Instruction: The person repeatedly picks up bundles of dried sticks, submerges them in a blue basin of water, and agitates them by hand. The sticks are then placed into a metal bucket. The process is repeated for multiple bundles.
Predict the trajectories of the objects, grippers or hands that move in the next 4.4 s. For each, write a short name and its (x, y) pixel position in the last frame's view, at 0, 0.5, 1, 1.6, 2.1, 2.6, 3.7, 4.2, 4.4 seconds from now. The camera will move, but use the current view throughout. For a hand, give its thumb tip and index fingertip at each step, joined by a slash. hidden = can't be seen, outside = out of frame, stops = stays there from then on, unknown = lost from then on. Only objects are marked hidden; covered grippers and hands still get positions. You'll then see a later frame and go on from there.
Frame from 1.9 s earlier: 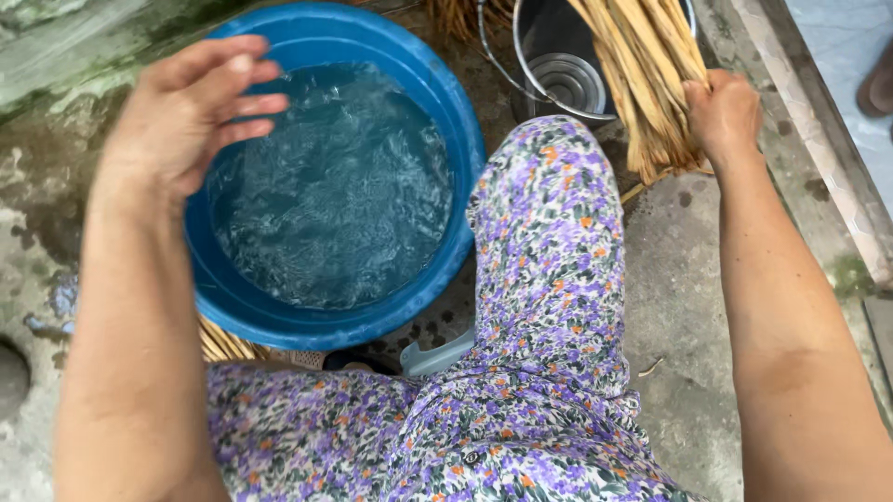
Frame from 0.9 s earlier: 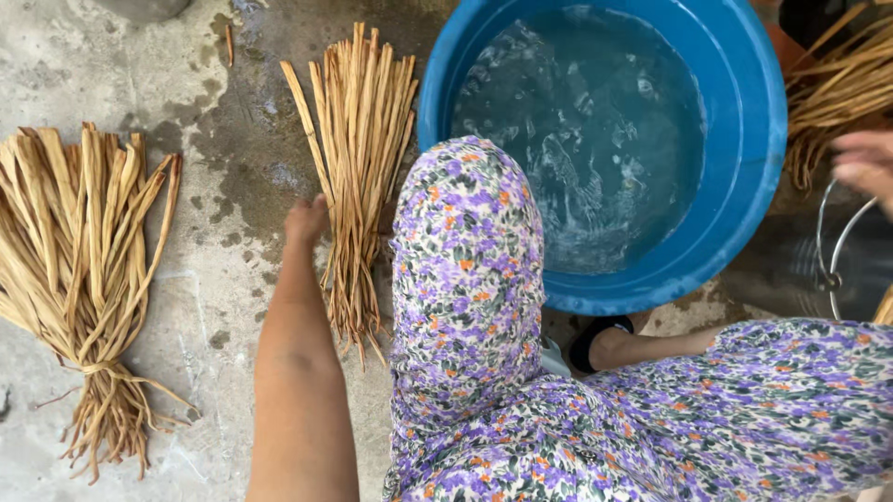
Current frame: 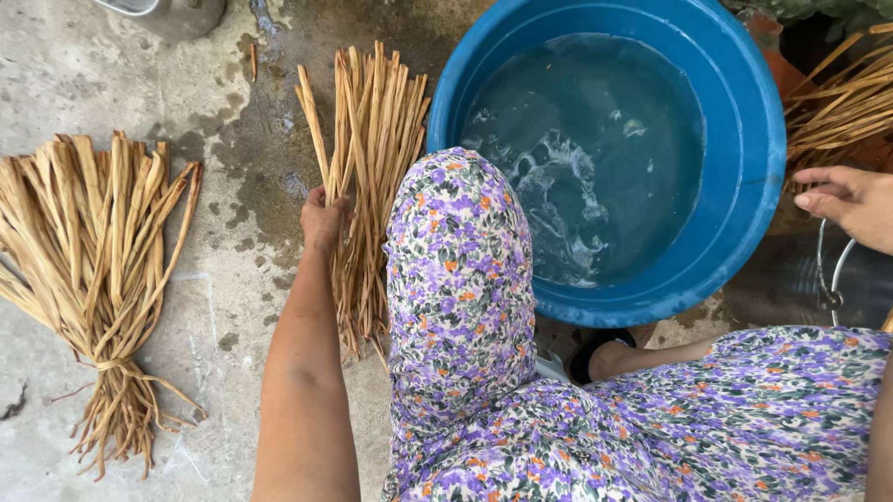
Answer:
small bundle of dried sticks: (332, 188) (328, 178) (322, 170) (290, 153) (479, 94) (604, 110) (555, 164) (541, 153) (550, 156)
left hand: (349, 190)/(340, 185) (345, 178)/(321, 173) (327, 169)/(317, 157) (307, 135)/(309, 122) (490, 119)/(490, 88) unknown
right hand: (800, 197)/(801, 174) (784, 188)/(787, 165) (776, 189)/(780, 168) (768, 186)/(775, 162) (683, 192)/(761, 84) (576, 181)/(595, 164) (550, 229)/(546, 227) (547, 240)/(556, 244) (525, 247)/(513, 237)

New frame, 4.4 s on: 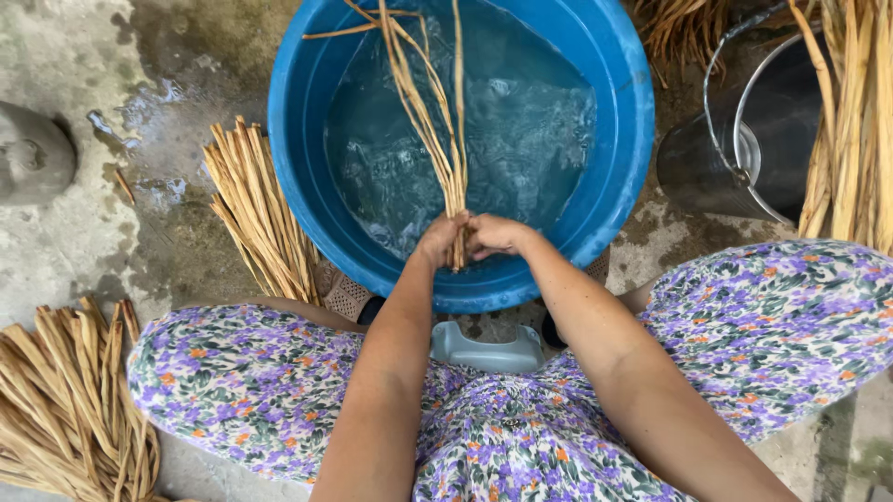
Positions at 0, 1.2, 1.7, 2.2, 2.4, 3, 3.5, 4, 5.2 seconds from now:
small bundle of dried sticks: (440, 139) (461, 130) (479, 132) (471, 143) (454, 113) (479, 161) (469, 123) (424, 74) (451, 118)
left hand: (477, 195)/(484, 202) (429, 176)/(432, 199) (458, 206)/(453, 203) (397, 188)/(402, 192) (410, 182)/(411, 181) (397, 199)/(406, 198) (462, 228)/(458, 241) (352, 175)/(363, 174) (417, 210)/(429, 213)
right hand: (455, 237)/(442, 231) (471, 119)/(433, 144) (442, 128)/(438, 131) (582, 106)/(543, 127) (482, 108)/(441, 122) (583, 110)/(556, 116) (457, 134)/(453, 138) (544, 120)/(503, 145) (419, 160)/(412, 151)

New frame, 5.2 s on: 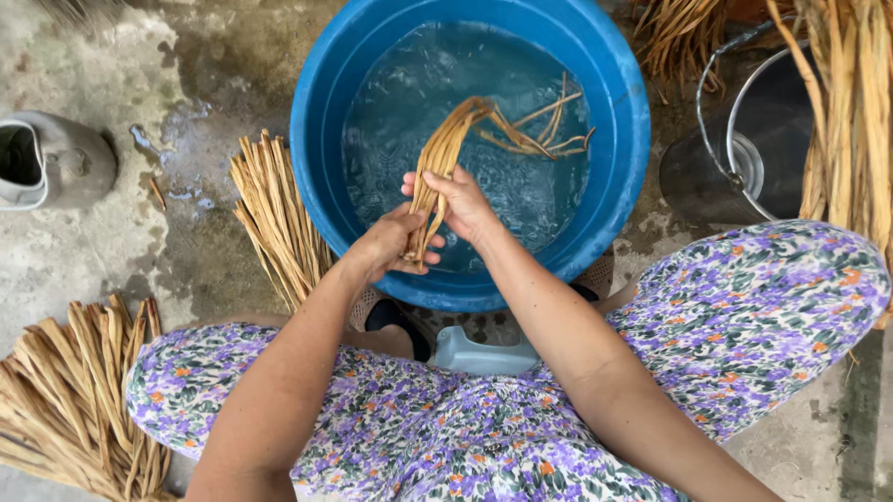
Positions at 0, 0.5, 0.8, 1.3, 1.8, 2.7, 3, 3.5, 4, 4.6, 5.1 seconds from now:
small bundle of dried sticks: (453, 128) (470, 153) (498, 182) (487, 168) (459, 142) (441, 141) (446, 158) (451, 149) (469, 224) (476, 172) (480, 142)
left hand: (421, 212)/(432, 217) (462, 249)/(460, 264) (432, 240)/(438, 242) (474, 247)/(466, 273) (408, 197)/(416, 211) (394, 193)/(406, 214) (445, 236)/(445, 267) (414, 217)/(414, 233) (391, 260)/(398, 275) (454, 261)/(452, 280) (441, 235)/(440, 224)
right hand: (423, 165)/(417, 158) (472, 151)/(460, 161) (581, 135)/(540, 148) (465, 156)/(462, 163) (526, 135)/(489, 159) (455, 142)/(431, 167) (441, 167)/(429, 172) (415, 164)/(403, 173) (574, 148)/(541, 153) (453, 159)/(450, 172) (455, 202)/(459, 198)

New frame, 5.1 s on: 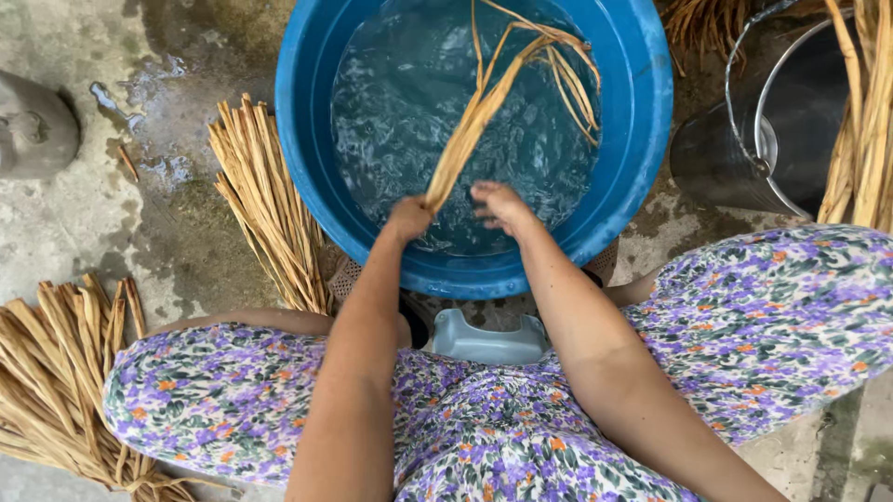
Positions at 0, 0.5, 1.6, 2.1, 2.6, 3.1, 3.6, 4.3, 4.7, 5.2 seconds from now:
small bundle of dried sticks: (488, 105) (487, 114) (472, 112) (501, 193) (442, 111) (467, 99) (519, 181) (480, 134) (473, 94) (482, 109)
left hand: (446, 205)/(444, 194) (460, 211)/(452, 221) (493, 212)/(483, 225) (433, 241)/(431, 252) (442, 193)/(442, 214) (430, 187)/(437, 193) (471, 237)/(469, 250) (468, 235)/(466, 248) (442, 184)/(441, 178) (456, 224)/(446, 214)
right hand: (462, 170)/(465, 166) (442, 195)/(442, 193) (442, 164)/(442, 169) (576, 112)/(547, 111) (410, 139)/(404, 147) (546, 89)/(499, 107) (546, 107)/(537, 113) (461, 121)/(455, 129) (493, 129)/(485, 136) (441, 198)/(444, 194)

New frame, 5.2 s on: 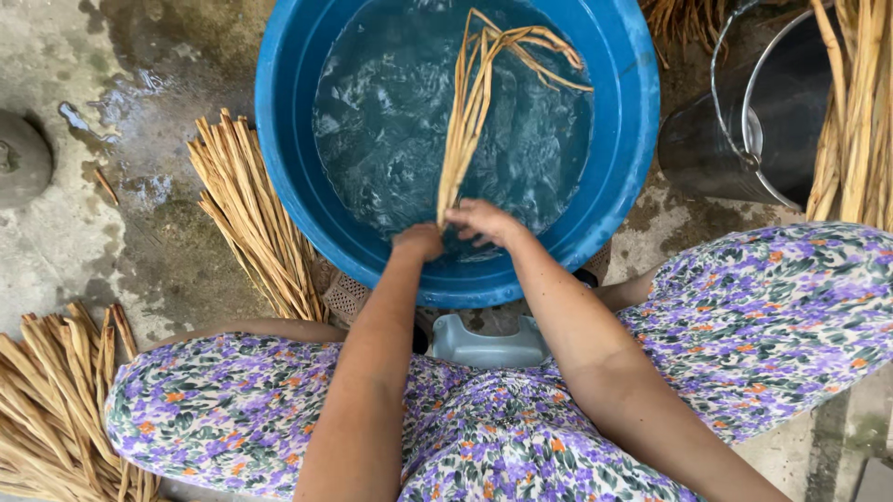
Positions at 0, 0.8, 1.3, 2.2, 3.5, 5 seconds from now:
small bundle of dried sticks: (467, 112) (468, 100) (437, 178) outside hidden hidden
left hand: (448, 229)/(437, 219) (457, 178)/(448, 195) (384, 99)/(402, 108) unknown
right hand: (432, 206)/(435, 200) (426, 221)/(427, 219) (508, 215)/(521, 222) outside unknown

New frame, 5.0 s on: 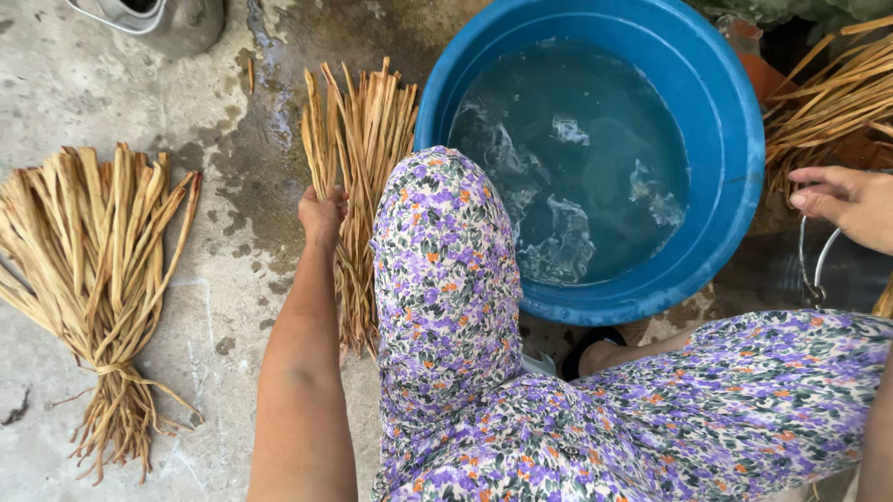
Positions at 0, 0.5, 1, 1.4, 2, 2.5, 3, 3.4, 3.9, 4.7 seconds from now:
small bundle of dried sticks: (324, 181) (288, 135) (435, 95) (491, 115) (670, 141) (678, 148) (673, 150) (657, 152) (560, 172) (594, 179)
left hand: (340, 179)/(337, 175) (310, 129)/(311, 133) (524, 113)/(505, 86) (576, 165)/(576, 141) (589, 181)/(585, 163) (601, 206)/(596, 201) (589, 232)/(589, 223) (575, 230)/(576, 226) (519, 282)/(523, 278) (528, 228)/(501, 211)
right hand: (797, 196)/(797, 174) (770, 184)/(772, 161) (697, 183)/(743, 97) (573, 199)/(583, 175) (644, 138)/(630, 141) (661, 134)/(644, 114) (661, 134)/(647, 113) (643, 133)/(633, 127) (510, 241)/(507, 235) (524, 200)/(512, 209)

